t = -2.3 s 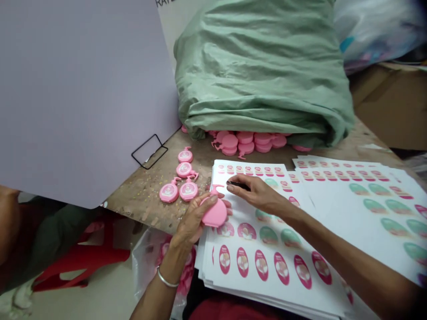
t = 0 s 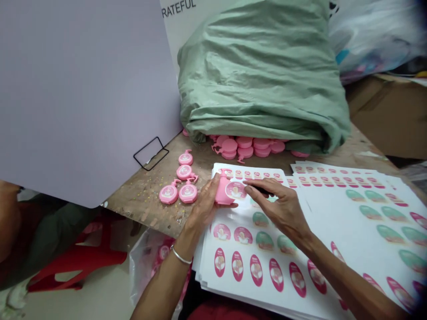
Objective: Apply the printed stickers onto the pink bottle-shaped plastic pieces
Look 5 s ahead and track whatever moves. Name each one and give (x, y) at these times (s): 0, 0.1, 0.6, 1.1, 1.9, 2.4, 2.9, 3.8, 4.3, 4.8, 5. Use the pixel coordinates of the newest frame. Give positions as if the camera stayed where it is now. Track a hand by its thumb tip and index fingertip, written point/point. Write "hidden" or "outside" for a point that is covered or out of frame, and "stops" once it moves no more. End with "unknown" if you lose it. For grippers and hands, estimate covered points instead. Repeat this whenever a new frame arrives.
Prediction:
small black blade tool: (259, 188) (255, 190) (252, 194) (252, 193) (267, 175) (254, 166) (257, 183) (265, 222) (264, 233) (261, 232) (281, 227)
pink plastic bottle piece: (225, 191) (228, 193) (229, 197) (230, 196) (231, 200) (196, 208) (191, 195) (194, 195) stops
pink plastic bottle piece: hidden hidden hidden hidden hidden hidden hidden (221, 211) (234, 210) stops
round pink sticker: (236, 190) (233, 193) (230, 197) (231, 196) (231, 198) (197, 208) (191, 194) stops
round pink sticker: (243, 236) (243, 236) (243, 236) (243, 236) (243, 236) (243, 236) (243, 236) (243, 236) (243, 236) (243, 236) (253, 230)
left hand: (221, 174)/(231, 178) (217, 173)/(233, 180) (217, 176)/(236, 182) (218, 176)/(236, 179) (244, 201)/(240, 193) (201, 197)/(200, 202) (187, 189)/(185, 183) (229, 203)/(225, 201) (242, 205)/(239, 202) stops
right hand: (246, 189)/(244, 185) (243, 190)/(241, 185) (242, 194)/(240, 188) (243, 193)/(241, 189) (253, 184)/(256, 168) (246, 167)/(246, 167) (225, 141)/(230, 141) (261, 221)/(262, 223) (258, 229)/(260, 234) (251, 231)/(258, 233) (261, 224)/(267, 226)

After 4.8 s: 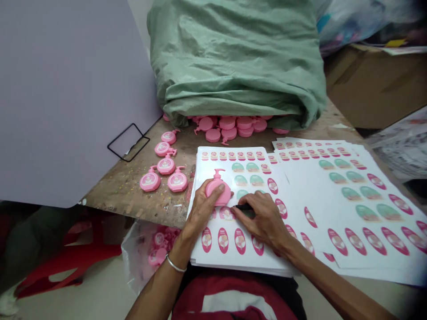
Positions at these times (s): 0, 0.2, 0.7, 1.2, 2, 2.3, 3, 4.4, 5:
small black blade tool: (244, 208) (260, 200) (245, 187) (244, 186) (242, 183) (242, 170) (224, 140) (224, 213) (226, 209)
pink plastic bottle piece: (218, 192) (218, 191) (221, 193) (222, 193) (222, 194) (226, 195) (179, 177) stops
round pink sticker: (227, 213) (235, 207) (223, 195) (221, 193) (222, 194) (225, 194) (179, 176) stops
left hand: (224, 186)/(222, 182) (223, 183)/(223, 180) (208, 175)/(225, 176) (207, 174)/(225, 175) (231, 193)/(230, 180) (237, 204)/(233, 185) (179, 171)/(176, 168) (214, 181)/(215, 180) (214, 180)/(215, 180)
right hand: (234, 208)/(241, 209) (242, 201)/(248, 201) (233, 186)/(230, 183) (233, 186)/(229, 184) (236, 184)/(231, 178) (224, 189)/(236, 154) (218, 139)/(224, 141) (223, 210)/(223, 215) (220, 209)/(224, 212)

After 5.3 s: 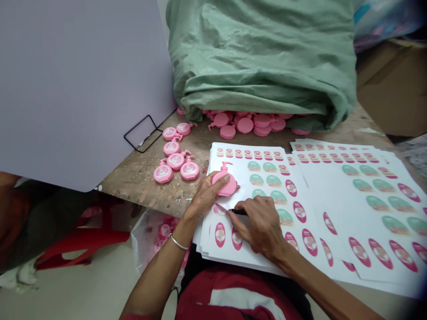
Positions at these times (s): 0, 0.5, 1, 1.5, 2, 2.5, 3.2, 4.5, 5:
small black blade tool: (238, 212) (265, 182) (257, 182) (258, 182) (257, 182) (263, 166) hidden (310, 211) outside
pink plastic bottle piece: (224, 184) (228, 182) (231, 186) (231, 186) (231, 185) (231, 188) (194, 187) stops
pink plastic bottle piece: hidden hidden hidden hidden hidden hidden (227, 130) (214, 188) (221, 191)
printed sticker sheet: (254, 200) (254, 200) (254, 200) (254, 200) (254, 200) (254, 200) (254, 200) (256, 204) (332, 200)
round pink sticker: (221, 210) (237, 182) (231, 185) (232, 186) (231, 185) (231, 187) (194, 187) stops
left hand: (231, 176)/(231, 176) (218, 163)/(232, 170) (220, 165)/(236, 171) (220, 166)/(237, 170) (220, 166)/(237, 170) (246, 194)/(240, 179) (196, 178)/(195, 177) (224, 184)/(217, 178) (236, 190)/(223, 177)
right hand: (232, 211)/(236, 213) (252, 181)/(249, 178) (245, 182)/(241, 178) (246, 183)/(242, 178) (246, 182)/(243, 177) (242, 180)/(252, 157) (222, 134)/(232, 134) (298, 210)/(310, 207) (413, 213)/(400, 215)

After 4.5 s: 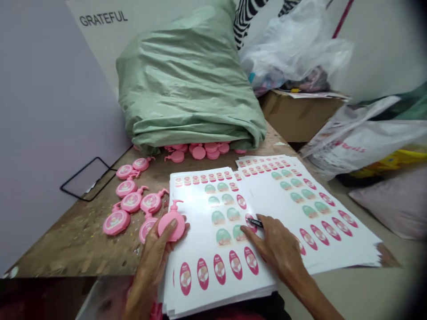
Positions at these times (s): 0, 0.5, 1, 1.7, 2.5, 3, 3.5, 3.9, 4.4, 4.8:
small black blade tool: (256, 222) (318, 205) (262, 195) (206, 186) (210, 184) (208, 194) (207, 192) (207, 192) (208, 180) (210, 177)
pink plastic bottle piece: (171, 226) (176, 228) (179, 212) (182, 199) (183, 198) (186, 200) (186, 198) (186, 199) (184, 198) (170, 210)
printed sticker sheet: (213, 229) (267, 207) (265, 205) (261, 200) stops
round pink sticker: hidden (194, 189) (194, 189) (194, 189) (191, 191) (185, 199) (185, 198) (185, 198) (183, 198) (171, 209)
left hand: (178, 220)/(176, 212) (188, 224)/(179, 211) (184, 203)/(182, 201) (182, 191)/(183, 190) (173, 189)/(181, 188) (170, 189)/(184, 189) (170, 188)/(183, 187) (168, 187)/(184, 187) (185, 193)/(187, 190) (170, 203)/(170, 200)
right hand: (247, 224)/(255, 218) (308, 205)/(304, 207) unknown

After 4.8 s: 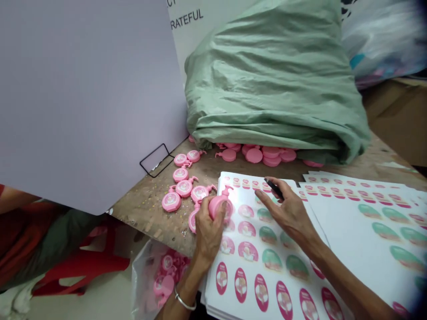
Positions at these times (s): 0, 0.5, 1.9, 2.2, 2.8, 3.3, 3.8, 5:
small black blade tool: (274, 188) hidden (242, 191) (244, 192) (244, 193) (240, 187) hidden (267, 215)
pink plastic bottle piece: (221, 208) (190, 187) stops
pink plastic bottle piece: hidden (255, 156) hidden (222, 205) (222, 206) (231, 217) (227, 214) (242, 221)
round pink sticker: (222, 208) (190, 186) stops
round pink sticker: hidden (231, 193) (231, 193) (231, 193) (231, 193) (229, 192) (233, 182) (243, 221)
left hand: (225, 202)/(223, 199) (193, 185)/(187, 176) unknown
right hand: (255, 193)/(262, 180) (254, 159)/(264, 153) (242, 190)/(241, 192) (243, 191)/(242, 194) (243, 192)/(242, 195) (233, 190)/(241, 192) (244, 178)/(247, 182) (252, 217)/(248, 210)

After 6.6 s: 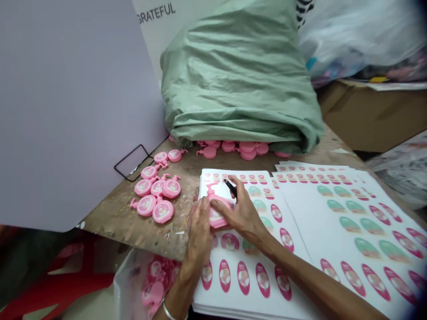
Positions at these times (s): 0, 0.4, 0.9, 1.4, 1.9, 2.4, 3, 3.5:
small black blade tool: (231, 187) (236, 186) (243, 184) (253, 192) (244, 198) (244, 201) stops
pink plastic bottle piece: (218, 212) (182, 195) (189, 191) stops
pink plastic bottle piece: hidden (247, 150) (230, 182) (198, 202) (212, 210) stops
round pink sticker: (218, 212) (182, 195) (189, 190) stops
left hand: (214, 205)/(215, 195) (177, 185)/(171, 181) (208, 185)/(223, 193) (196, 190)/(198, 184) (218, 202)/(212, 190) (219, 200)/(215, 192) stops
right hand: (214, 200)/(230, 175) (244, 152)/(254, 150) (232, 194)/(230, 169) (244, 196)/(242, 189) (240, 198)/(241, 200) (241, 200)/(242, 203) (237, 202)/(240, 206) (236, 202)/(242, 205)

